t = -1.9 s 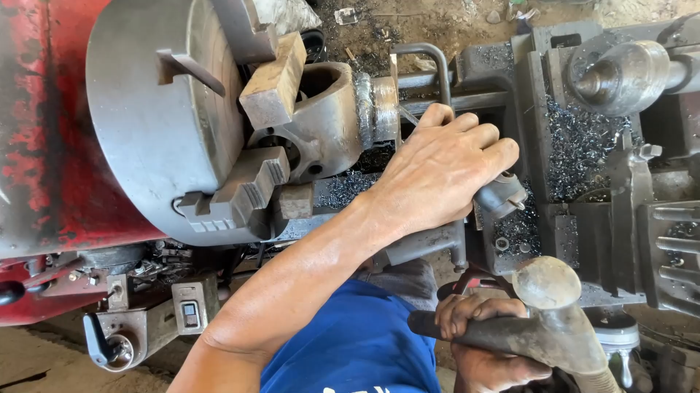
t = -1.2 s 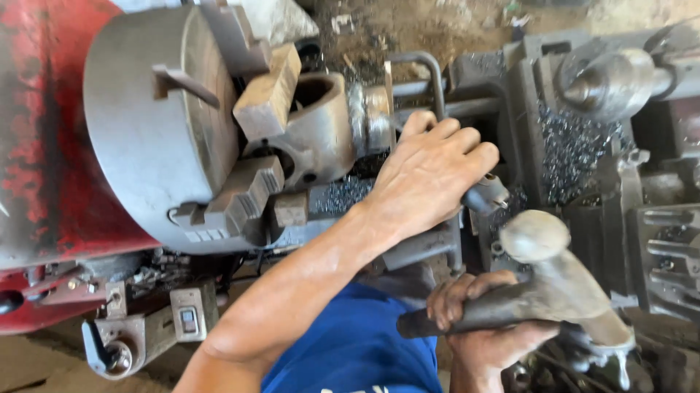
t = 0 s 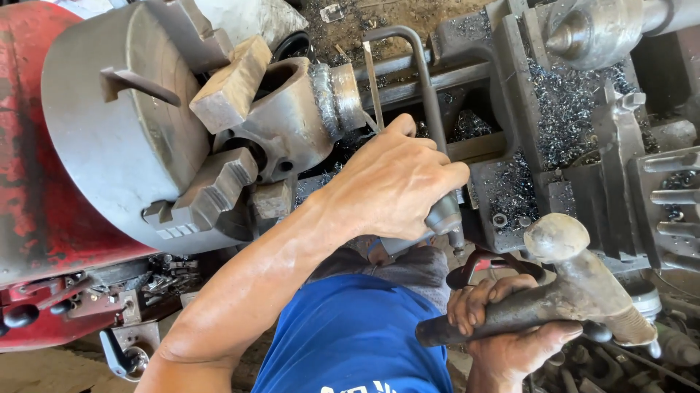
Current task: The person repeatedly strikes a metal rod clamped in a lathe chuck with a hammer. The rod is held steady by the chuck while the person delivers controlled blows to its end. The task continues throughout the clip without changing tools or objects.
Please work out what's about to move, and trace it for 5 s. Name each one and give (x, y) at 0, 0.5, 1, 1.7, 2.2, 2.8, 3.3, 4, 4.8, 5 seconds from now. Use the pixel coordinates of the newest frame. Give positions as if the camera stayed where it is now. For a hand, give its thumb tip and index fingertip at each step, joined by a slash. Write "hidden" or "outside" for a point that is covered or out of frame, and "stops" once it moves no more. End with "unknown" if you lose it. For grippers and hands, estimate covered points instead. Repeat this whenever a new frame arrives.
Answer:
ball-peen hammer: (556, 295) (545, 304) (504, 330) (478, 307) (506, 307) (534, 310) (572, 285) (505, 252) (465, 276) (471, 311)
screwdriver with thick dark handle: (421, 183) (418, 180) (417, 182) (419, 197) (426, 161) (435, 129) (430, 135) (415, 152) (392, 167) (392, 167)
left hand: (423, 204)/(428, 196) (399, 188)/(412, 199) (397, 188)/(409, 203) (412, 236)/(422, 234) (441, 171)/(449, 162) (441, 128)/(444, 117) (432, 138)/(442, 124) (420, 145)/(428, 140) (385, 163)/(402, 168) (388, 168)/(402, 173)
right hand: (578, 335)/(495, 301) (565, 343)/(484, 307) (434, 300)/(427, 314) (420, 294)/(433, 301) (446, 302)/(460, 302) (461, 309)/(473, 308) (474, 290)/(485, 282) (430, 260)/(439, 269) (403, 274)/(415, 277) (411, 289)/(423, 289)

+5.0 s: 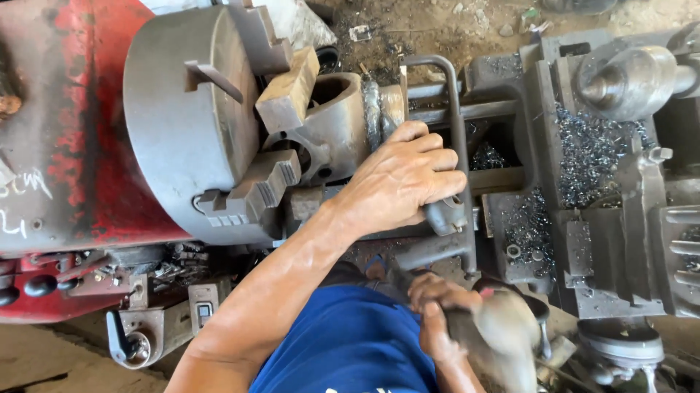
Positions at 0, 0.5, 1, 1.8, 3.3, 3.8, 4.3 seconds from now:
ball-peen hammer: (492, 333) (529, 321) (527, 321) (536, 339) (507, 325) (535, 349) (523, 334)
screwdriver with thick dark handle: (430, 186) (445, 195) (442, 192) (441, 184) hidden hidden (171, 85)
round steel lathe chuck with clamped yoke and bars: (206, 126) (206, 126) (206, 126) (206, 126) hidden hidden (226, 150)
left hand: (424, 186)/(441, 192) (439, 200)/(458, 201) (432, 201)/(457, 196) (448, 200)/(458, 190) unknown
right hand: (434, 305)/(445, 306) (458, 313)/(472, 311) (456, 315)/(470, 313) (454, 321)/(460, 348) (453, 330)/(468, 329) (487, 361)/(500, 357) (476, 346)/(490, 343)

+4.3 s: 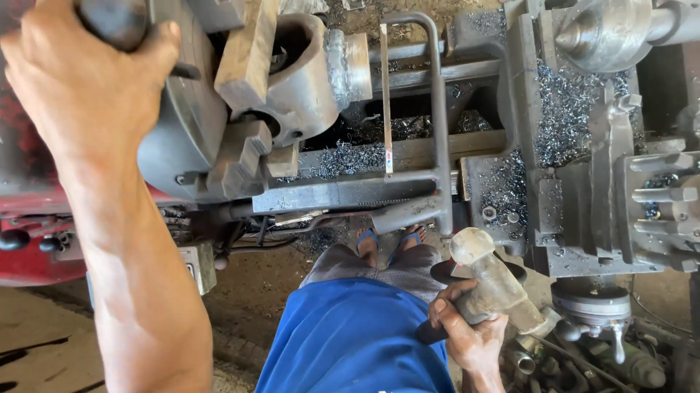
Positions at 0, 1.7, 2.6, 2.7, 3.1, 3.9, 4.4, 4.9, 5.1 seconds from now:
ball-peen hammer: (488, 288) (499, 264) (515, 218) (520, 211) (514, 172) (519, 167) (541, 199) (522, 186) (548, 191)
screwdriver with thick dark handle: (112, 22) (373, 56) (390, 66) (392, 75) (394, 72) (397, 68) (410, 58) (406, 57) (372, 56)
round steel lathe chuck with clamped yoke and bars: (180, 98) (164, 78) stops
left hand: (168, 27)/outside (387, 33)/(397, 55) (389, 30)/(414, 71) (391, 33)/(416, 75) (376, 38)/(385, 67) (377, 17)/(403, 65) (387, 15)/(415, 54) (388, 23)/(415, 53) (400, 50)/(409, 83)
right hand: (442, 300)/(456, 298) (441, 272)/(464, 267) (440, 253)/(455, 243) (455, 264)/(461, 240) (479, 232)/(470, 226) (500, 169)/(508, 217) (509, 150)/(511, 207) (484, 149)/(488, 208) (515, 201)/(499, 228)

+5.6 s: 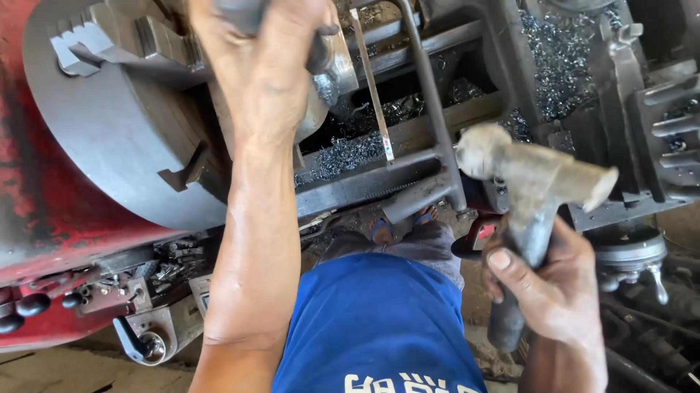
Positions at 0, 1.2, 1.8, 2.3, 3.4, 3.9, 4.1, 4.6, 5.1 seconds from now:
ball-peen hammer: (530, 202) (535, 236) (545, 216) (553, 220) (546, 219) (515, 194) (513, 202) (566, 218) (554, 213)
screwdriver with thick dark handle: (268, 20) (445, 99) (449, 104) (437, 107) (437, 106) (438, 101) (435, 112) (439, 106) (444, 101)
left hand: outside (456, 93)/(469, 87) (497, 115)/(478, 103) (457, 86)/(464, 98) (456, 84)/(458, 99) (467, 93)/(459, 104) (466, 94)/(459, 110) (470, 86)/(456, 104) (465, 96)/(473, 96)
right hand: (494, 257)/(501, 250) (492, 266)/(498, 256) (478, 237)/(488, 234) (489, 240)/(499, 239) (476, 225)/(485, 232) (462, 217)/(472, 217) (462, 219)/(473, 216) (483, 226)/(497, 224) (483, 235)/(497, 229)

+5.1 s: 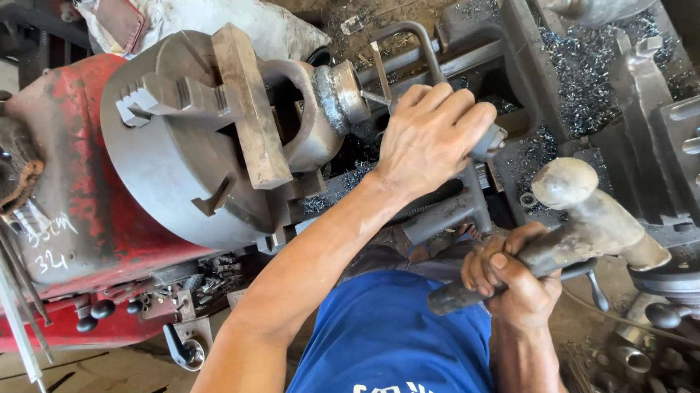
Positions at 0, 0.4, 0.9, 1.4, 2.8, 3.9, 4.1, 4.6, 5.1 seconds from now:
ball-peen hammer: (569, 238) (569, 239) (567, 232) (529, 195) (549, 243) (524, 255) (498, 228) (516, 247) (511, 242)
screwdriver with thick dark handle: (451, 128) (448, 123) (452, 119) (438, 108) (419, 156) (420, 150) (422, 152) (425, 155) (420, 147)
left hand: (473, 121)/(478, 121) (452, 114)/(473, 112) (468, 108)/(477, 105) (463, 101)/(462, 102) (431, 157)/(441, 154) (440, 177)/(447, 144) (447, 168)/(443, 157) (439, 174)/(446, 153) (441, 168)/(443, 150)
right hand: (494, 260)/(509, 254) (498, 260)/(513, 255) (495, 255)/(509, 251) (467, 235)/(480, 228) (481, 261)/(494, 257) (456, 259)/(470, 257) (445, 250)/(456, 248) (449, 248)/(456, 257) (454, 249)/(464, 246)

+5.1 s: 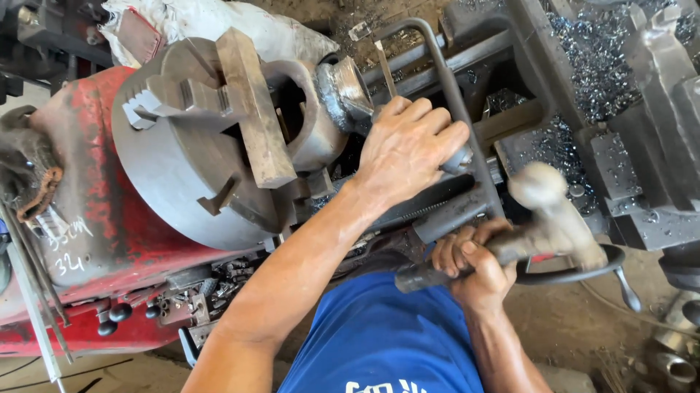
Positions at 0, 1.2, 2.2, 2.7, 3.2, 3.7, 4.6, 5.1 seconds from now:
ball-peen hammer: (527, 237) (521, 228) (531, 233) (539, 237) (518, 240) (484, 237) (486, 249) (474, 238)
screwdriver with thick dark handle: (427, 142) (429, 138) (421, 61) (432, 132) (423, 140) (406, 155) (408, 149) (399, 138)
left hand: (450, 163)/(451, 143) (436, 161)/(451, 137) (444, 69)/(446, 59) (447, 124)/(448, 127) (444, 141)/(440, 142) (425, 177)/(426, 158) (426, 161)/(424, 158) (415, 150)/(427, 145)
right hand: (466, 246)/(476, 243) (455, 237)/(467, 237) (474, 251)/(487, 247) (484, 259)/(495, 257) (454, 252)/(465, 248) (437, 255)/(449, 250) (430, 256)/(441, 256) (425, 261)/(439, 256)

